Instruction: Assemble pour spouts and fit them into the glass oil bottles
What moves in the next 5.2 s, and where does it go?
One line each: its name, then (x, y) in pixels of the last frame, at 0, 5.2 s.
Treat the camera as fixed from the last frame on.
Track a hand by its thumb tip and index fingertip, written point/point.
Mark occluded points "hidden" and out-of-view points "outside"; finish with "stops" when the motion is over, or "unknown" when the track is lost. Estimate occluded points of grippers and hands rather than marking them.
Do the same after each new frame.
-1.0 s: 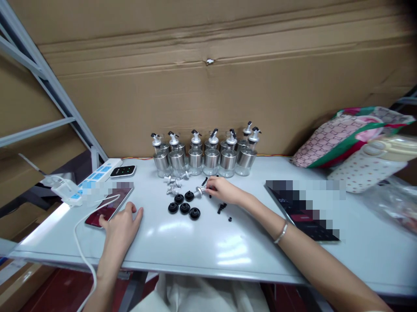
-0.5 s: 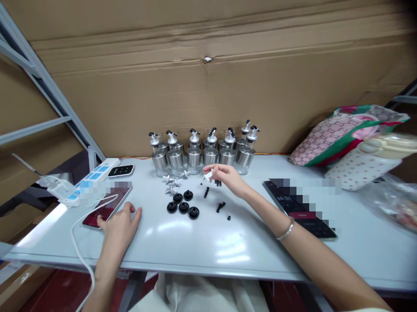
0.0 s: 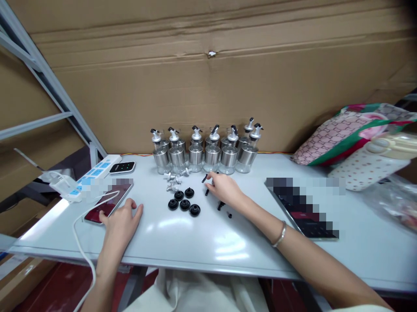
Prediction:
left hand: (140, 205)/(136, 208) (211, 253)/(206, 216)
right hand: (210, 184)/(209, 180) (214, 176)/(213, 179)

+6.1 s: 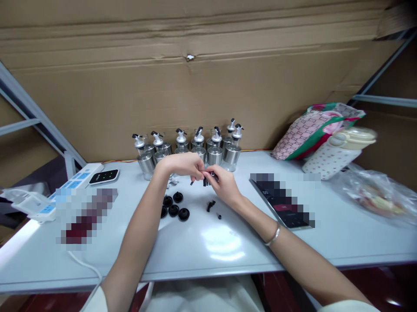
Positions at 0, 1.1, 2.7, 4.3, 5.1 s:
black spout lever: (192, 182) (194, 182) hidden (201, 182) (205, 185)
left hand: (201, 178)/(199, 181) (193, 181)/(197, 182) (202, 183)/(201, 183) (195, 181)/(202, 181) (199, 184)/(205, 185)
right hand: (205, 172)/(204, 176) (220, 176)/(217, 173) (212, 182)/(211, 182) (214, 182)/(213, 183) (217, 178)/(216, 180)

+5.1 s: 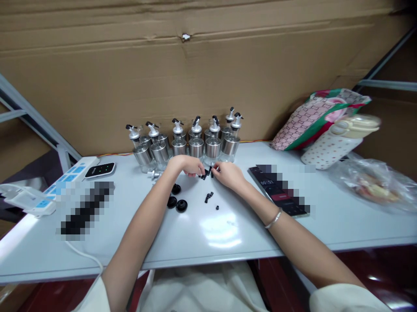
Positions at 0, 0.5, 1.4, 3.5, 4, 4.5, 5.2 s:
silver pour spout: hidden hidden hidden (211, 170) (206, 175) (199, 180) (194, 180)
right hand: (215, 169)/(214, 171) (215, 175)/(209, 176) (215, 175)/(210, 175) (210, 174)/(208, 168) (201, 175)/(201, 174) (197, 175)/(203, 176) (195, 178)/(202, 177)

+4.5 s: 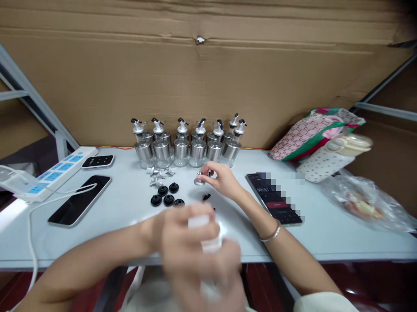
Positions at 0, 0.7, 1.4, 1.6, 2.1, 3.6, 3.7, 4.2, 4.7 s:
silver pour spout: (199, 180) (194, 179) (192, 177) (193, 179) (196, 181) (195, 183) (197, 177) (201, 171) (200, 172)
small black cap: (214, 210) (214, 210) (214, 210) (213, 210) (201, 177) hidden (208, 173) (208, 167) (207, 166)
left hand: (208, 215)/(219, 219) (195, 190)/(200, 183) (190, 191)/(192, 186) (189, 191)/(193, 186) (192, 194)/(197, 189) (185, 184)/(191, 175) (172, 170)/(176, 159) (170, 175)/(171, 176) (173, 182)/(173, 184)
right hand: (198, 175)/(204, 177) (197, 177)/(203, 177) (220, 214)/(214, 209) (215, 213)/(212, 211) (202, 182)/(200, 178) (205, 178)/(199, 175) (207, 173)/(202, 171) (208, 167)/(204, 167) (207, 167)/(204, 168)

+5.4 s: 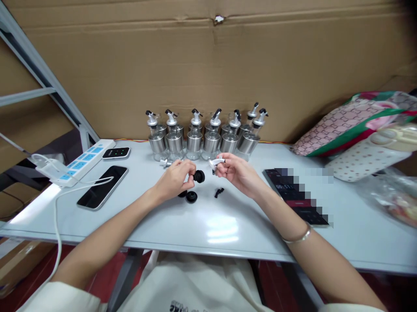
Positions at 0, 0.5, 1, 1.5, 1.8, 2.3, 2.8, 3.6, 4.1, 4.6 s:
silver pour spout: (215, 163) (211, 167) (211, 168) (211, 169) (212, 171) (212, 177) (209, 180) (209, 184) (209, 183) (204, 173)
round black stopper: (199, 176) (195, 172) (200, 174) (201, 175) (203, 176) (206, 179) (204, 183) (206, 189) (205, 188) (200, 176)
left hand: (188, 176)/(191, 177) (184, 174)/(187, 175) (192, 180)/(194, 178) (194, 179)/(197, 177) (195, 180)/(198, 178) (195, 181)/(199, 181) (197, 189)/(205, 176) (198, 194)/(212, 184) (196, 191)/(211, 183) (196, 181)/(206, 169)
right hand: (222, 162)/(219, 160) (217, 168)/(214, 165) (217, 168)/(213, 166) (218, 168)/(214, 167) (219, 169)/(215, 167) (219, 171)/(215, 171) (215, 174)/(212, 173) (212, 177)/(208, 176) (211, 177)/(207, 175) (206, 174)/(205, 170)

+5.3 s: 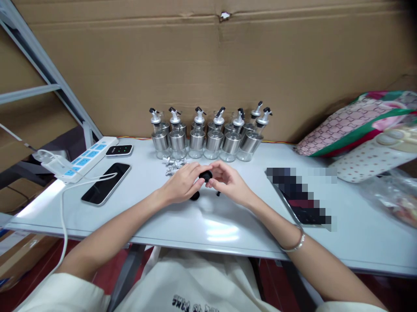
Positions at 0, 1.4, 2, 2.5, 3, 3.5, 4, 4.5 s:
silver pour spout: hidden (206, 171) (196, 165) (203, 171) (199, 170) (202, 178) (201, 174) (202, 173)
round black stopper: (206, 176) (206, 177) (197, 171) (201, 178) (198, 176) (200, 184) (198, 181) (199, 180)
black spout lever: hidden hidden (217, 168) (214, 174) (214, 178) (209, 164) stops
left hand: (203, 180)/(211, 169) (203, 184)/(203, 175) (198, 175)/(203, 167) (200, 178)/(208, 175) (196, 177)/(205, 170) (202, 183)/(206, 181) (201, 182)/(207, 161) (200, 181)/(206, 156)
right hand: (207, 182)/(208, 172) (211, 185)/(212, 176) (224, 166)/(217, 166) (218, 177)/(215, 178) (219, 180)/(219, 182) (212, 169)/(216, 170) stops

